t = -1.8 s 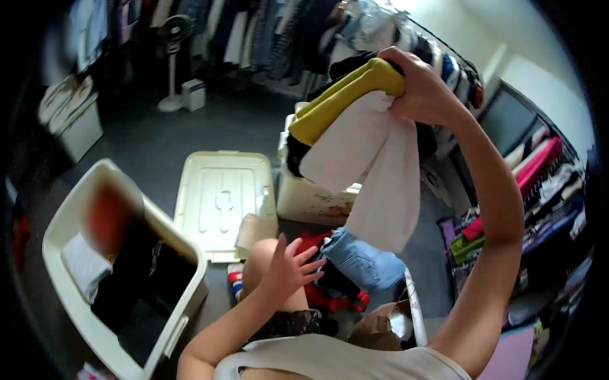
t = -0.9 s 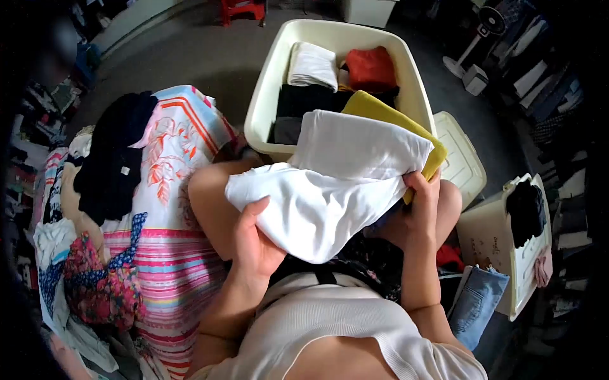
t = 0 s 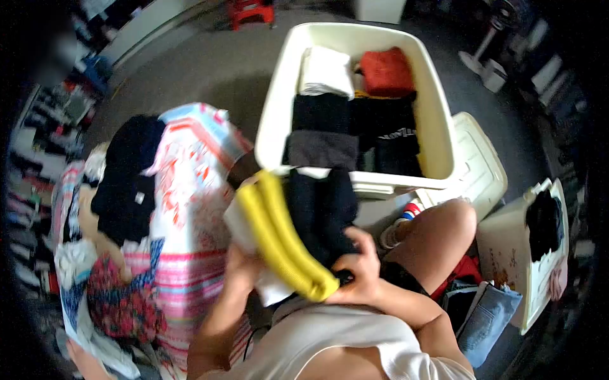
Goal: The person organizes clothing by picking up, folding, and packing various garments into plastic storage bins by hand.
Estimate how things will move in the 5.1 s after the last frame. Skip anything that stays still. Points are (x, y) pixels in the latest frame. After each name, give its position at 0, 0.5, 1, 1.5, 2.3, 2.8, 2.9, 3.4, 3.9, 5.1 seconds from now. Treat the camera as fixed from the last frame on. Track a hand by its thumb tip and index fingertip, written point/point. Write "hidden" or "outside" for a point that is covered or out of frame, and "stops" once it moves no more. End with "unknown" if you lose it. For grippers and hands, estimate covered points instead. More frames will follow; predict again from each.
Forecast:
white folded garment: (255, 252) (241, 176) (405, 153) (407, 158) (399, 156) stops
stack of yellow and dark folded garments: (303, 230) (475, 111) (497, 149) (490, 140) (326, 172) (331, 203) (336, 208) (418, 239) (410, 185) (319, 107)
left hand: (266, 247)/(254, 219) (230, 172)/(235, 163) (401, 141)/(412, 142) (412, 181)/(424, 172) (278, 156)/(320, 139) (288, 175)/(324, 168) (296, 176)/(332, 170) (383, 188)/(404, 204) (344, 174)/(352, 155) (321, 115)/(321, 89)
right hand: (319, 290)/(338, 260) (518, 128)/(519, 119) (527, 163)/(527, 161) (523, 153)/(523, 148) (337, 240)/(322, 211) (350, 185)/(364, 176) (361, 173)/(374, 165) (474, 176)/(438, 181) (458, 172)/(447, 161) (332, 117)/(321, 103)

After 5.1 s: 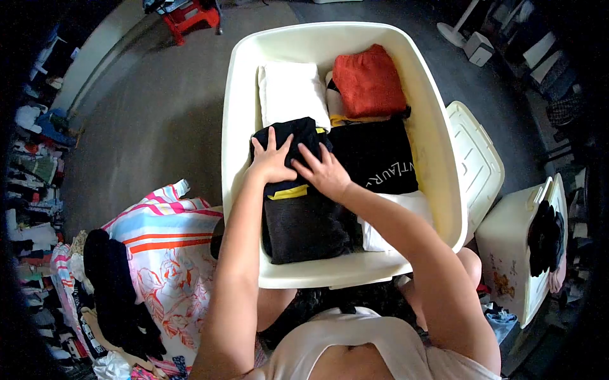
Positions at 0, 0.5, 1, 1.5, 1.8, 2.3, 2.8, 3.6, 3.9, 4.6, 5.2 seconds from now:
pink folded garment: (559, 271) (559, 271) (559, 271) (559, 271) (559, 271) (558, 271) (558, 272) hidden (516, 341) (320, 233) (305, 222)
open cream plastic storage bin: (341, 157) (341, 157) (341, 157) (370, 141) (374, 149) (368, 144) (359, 142) (357, 152) (345, 154) stops
left hand: (295, 179)/(288, 137) (290, 196)/(296, 152) (337, 186)/(330, 140) (438, 238)/(433, 213) (445, 246)/(440, 236) (444, 249)/(435, 241) (445, 248)/(434, 241) (482, 266)/(495, 233) (482, 368)/(506, 301) (290, 273)/(274, 235) (297, 235)/(295, 223)
right hand: (309, 176)/(293, 162) (309, 203)/(312, 161) (536, 283)/(538, 276) (545, 276)/(552, 274) (550, 268)/(554, 266) (552, 270)/(554, 267) (551, 271)/(551, 271) unknown

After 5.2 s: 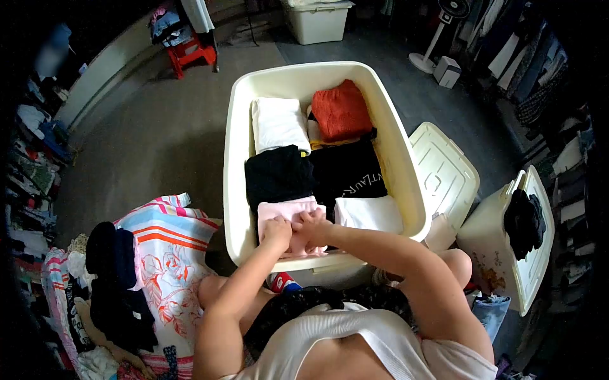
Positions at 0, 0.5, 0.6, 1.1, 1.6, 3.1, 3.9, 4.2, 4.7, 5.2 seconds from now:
pink folded garment: (290, 226) (263, 164) stops
black fuzzy garment: hidden (101, 247) (101, 247) (101, 247) (101, 247) (261, 259) (252, 276) (256, 274) (266, 275) (254, 291)
open cream plastic storage bin: (325, 169) (315, 170) (314, 169) (301, 153) (295, 131) stops
left hand: (283, 237)/(282, 227) (245, 253)/(223, 244) (245, 252)/(239, 245) (221, 210)/(220, 208) (121, 264)/(101, 262) (197, 311)/(209, 278) (208, 292)/(219, 286) (218, 291)/(225, 285) (228, 294)/(239, 288) (229, 330)/(226, 309)
right hand: (309, 251)/(291, 227) (421, 221)/(430, 210) (413, 222)/(423, 212) (389, 196)/(394, 190) (380, 155)/(381, 153) (297, 238)/(278, 246) (303, 252)/(298, 250) (286, 273)/(284, 276) (285, 266)/(282, 270) (281, 318)/(271, 303)

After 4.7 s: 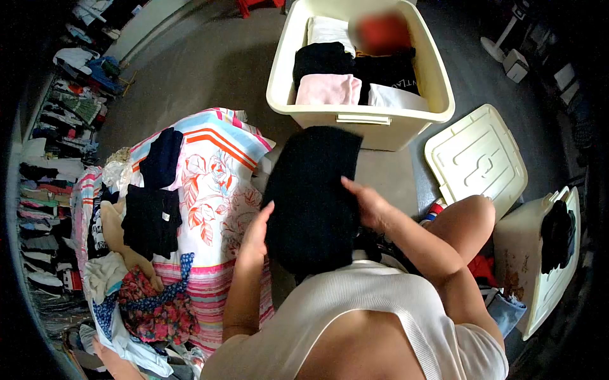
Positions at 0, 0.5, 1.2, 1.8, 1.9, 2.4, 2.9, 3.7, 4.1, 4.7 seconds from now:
black fuzzy garment: (310, 199) (295, 212) (308, 195) (316, 184) (321, 182) (407, 117) (398, 47) (406, 72) stops
open cream plastic storage bin: (360, 71) (360, 71) (360, 71) (360, 71) (360, 71) (360, 71) (360, 71) (364, 79) (358, 80) (365, 82)
left hand: (270, 203)/(282, 202) (261, 238)/(264, 218) (256, 203)/(247, 180) (289, 173)/(286, 170) (291, 167)/(289, 163) (376, 112)/(359, 72) (371, 43)/(358, 32) (411, 126)/(417, 105) (394, 112)/(396, 103) (395, 123)/(400, 107)
right hand: (339, 180)/(332, 188) (321, 233)/(313, 218) (361, 204)/(340, 222) (347, 178)/(341, 185) (361, 172)/(353, 171) (450, 136)/(456, 96) (426, 47)/(427, 35) (514, 327)/(517, 325) (414, 322)/(417, 320) (414, 284)/(440, 269)

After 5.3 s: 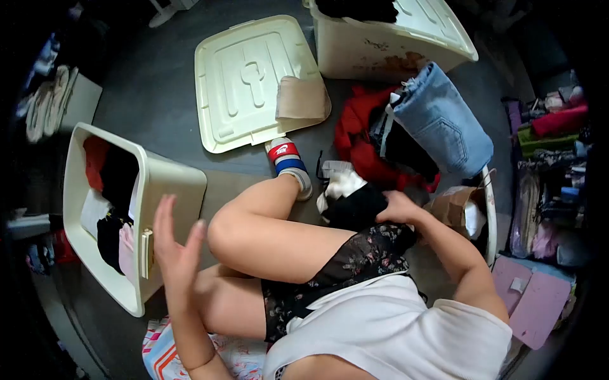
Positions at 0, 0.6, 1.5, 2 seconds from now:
bundle of black and cream garments: (352, 201) (208, 48) (201, 60) (201, 60)
blue-gray plastic packet: hidden (300, 184) (345, 196) (235, 99)
left hand: (194, 226)/(170, 198) (198, 215)/(179, 198) (234, 209)/(221, 184) (230, 182)/(214, 160)
right hand: (378, 219)/(378, 201) outside (336, 191)/(343, 189) (248, 105)/(261, 93)

